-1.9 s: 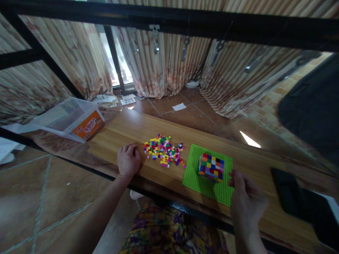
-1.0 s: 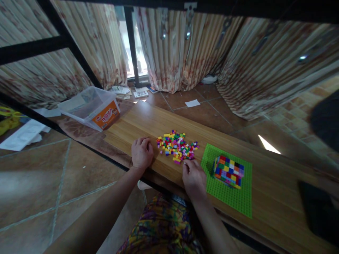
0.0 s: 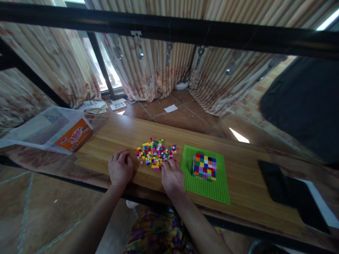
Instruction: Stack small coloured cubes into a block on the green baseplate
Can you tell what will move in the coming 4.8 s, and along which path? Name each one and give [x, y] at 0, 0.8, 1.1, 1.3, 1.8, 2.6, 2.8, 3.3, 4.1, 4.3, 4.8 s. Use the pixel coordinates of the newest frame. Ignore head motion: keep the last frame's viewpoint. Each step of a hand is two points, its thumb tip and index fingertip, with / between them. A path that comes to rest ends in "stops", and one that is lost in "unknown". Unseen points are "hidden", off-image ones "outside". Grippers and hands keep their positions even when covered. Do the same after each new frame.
small pale pink cube: hidden [169, 170] [169, 170] [169, 170] [182, 174] [211, 167] [210, 166] [211, 167] [209, 163] [209, 163] hidden
right hand: [165, 167]/[161, 166] [175, 168]/[171, 166] [172, 163]/[169, 163] [171, 170]/[170, 171] [185, 176]/[179, 171] [212, 169]/[210, 169] [211, 169]/[210, 168] [213, 171]/[212, 169] [211, 164]/[214, 161] [211, 164]/[213, 161] [216, 165]/[218, 164]

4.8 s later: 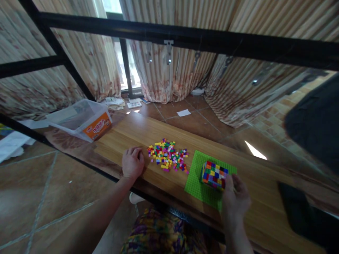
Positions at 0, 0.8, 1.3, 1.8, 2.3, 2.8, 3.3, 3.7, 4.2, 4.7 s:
small white cube: hidden [183, 152] [185, 152] [186, 158] [197, 163] [237, 185] [227, 181] [228, 180] [227, 180] [222, 177]
right hand: [229, 177]/[231, 175] [187, 154]/[184, 155] [184, 153]/[183, 154] [187, 157]/[185, 160] [196, 164]/[196, 163] [236, 185]/[236, 185] [228, 182]/[226, 181] [230, 182]/[227, 181] [228, 182]/[224, 180] [224, 178]/[221, 176]

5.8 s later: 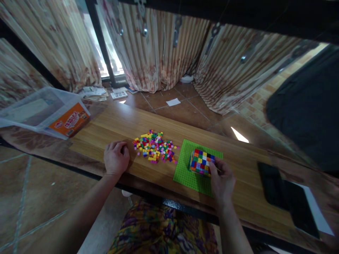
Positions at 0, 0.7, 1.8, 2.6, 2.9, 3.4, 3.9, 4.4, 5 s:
small pink cube: hidden hidden hidden hidden hidden hidden hidden [166, 159] [175, 162]
right hand: [211, 162]/[214, 158] [229, 167]/[227, 163] [154, 162]/[154, 164] [172, 170]/[168, 169] [175, 165]/[172, 163] [172, 156]/[169, 155] [170, 158]/[168, 156] [168, 158]/[169, 156] [175, 165]/[173, 163]

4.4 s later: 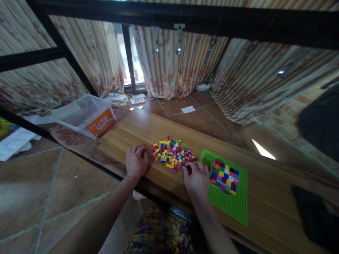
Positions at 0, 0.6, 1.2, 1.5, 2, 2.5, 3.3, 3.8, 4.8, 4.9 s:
small pink cube: [184, 167] [196, 172] [235, 182] [235, 180] [235, 181] [234, 179] hidden hidden hidden hidden
right hand: [185, 167]/[186, 165] [196, 176]/[193, 174] [239, 184]/[236, 182] [236, 182]/[234, 181] [237, 183]/[237, 182] [235, 179]/[238, 182] [227, 192]/[225, 189] [214, 189]/[213, 184] [187, 158]/[185, 160] [187, 158]/[184, 160]

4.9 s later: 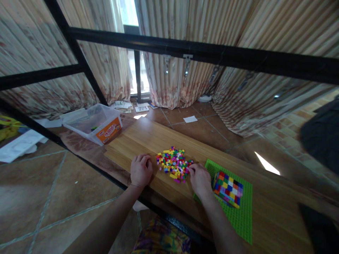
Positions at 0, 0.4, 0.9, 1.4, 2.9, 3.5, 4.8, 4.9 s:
small light pink cube: [188, 169] [211, 189] [242, 195] [240, 194] hidden hidden hidden hidden
right hand: [191, 168]/[188, 171] [217, 191]/[212, 190] [246, 197]/[242, 197] [243, 195]/[242, 196] [237, 207]/[229, 197] [210, 198]/[205, 191] [203, 189]/[197, 185] [196, 185]/[192, 180]

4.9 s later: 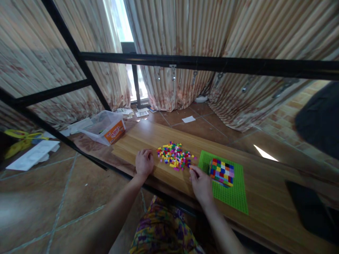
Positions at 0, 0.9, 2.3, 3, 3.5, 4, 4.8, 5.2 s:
small dark cube: hidden hidden hidden hidden [189, 153] [187, 150] [236, 183] [233, 175]
right hand: [192, 170]/[188, 167] [177, 169]/[175, 171] [188, 166]/[185, 165] [194, 158]/[191, 154] [192, 155]/[188, 152] [187, 150]/[185, 151] [238, 185]/[235, 181] [237, 177]/[231, 175]

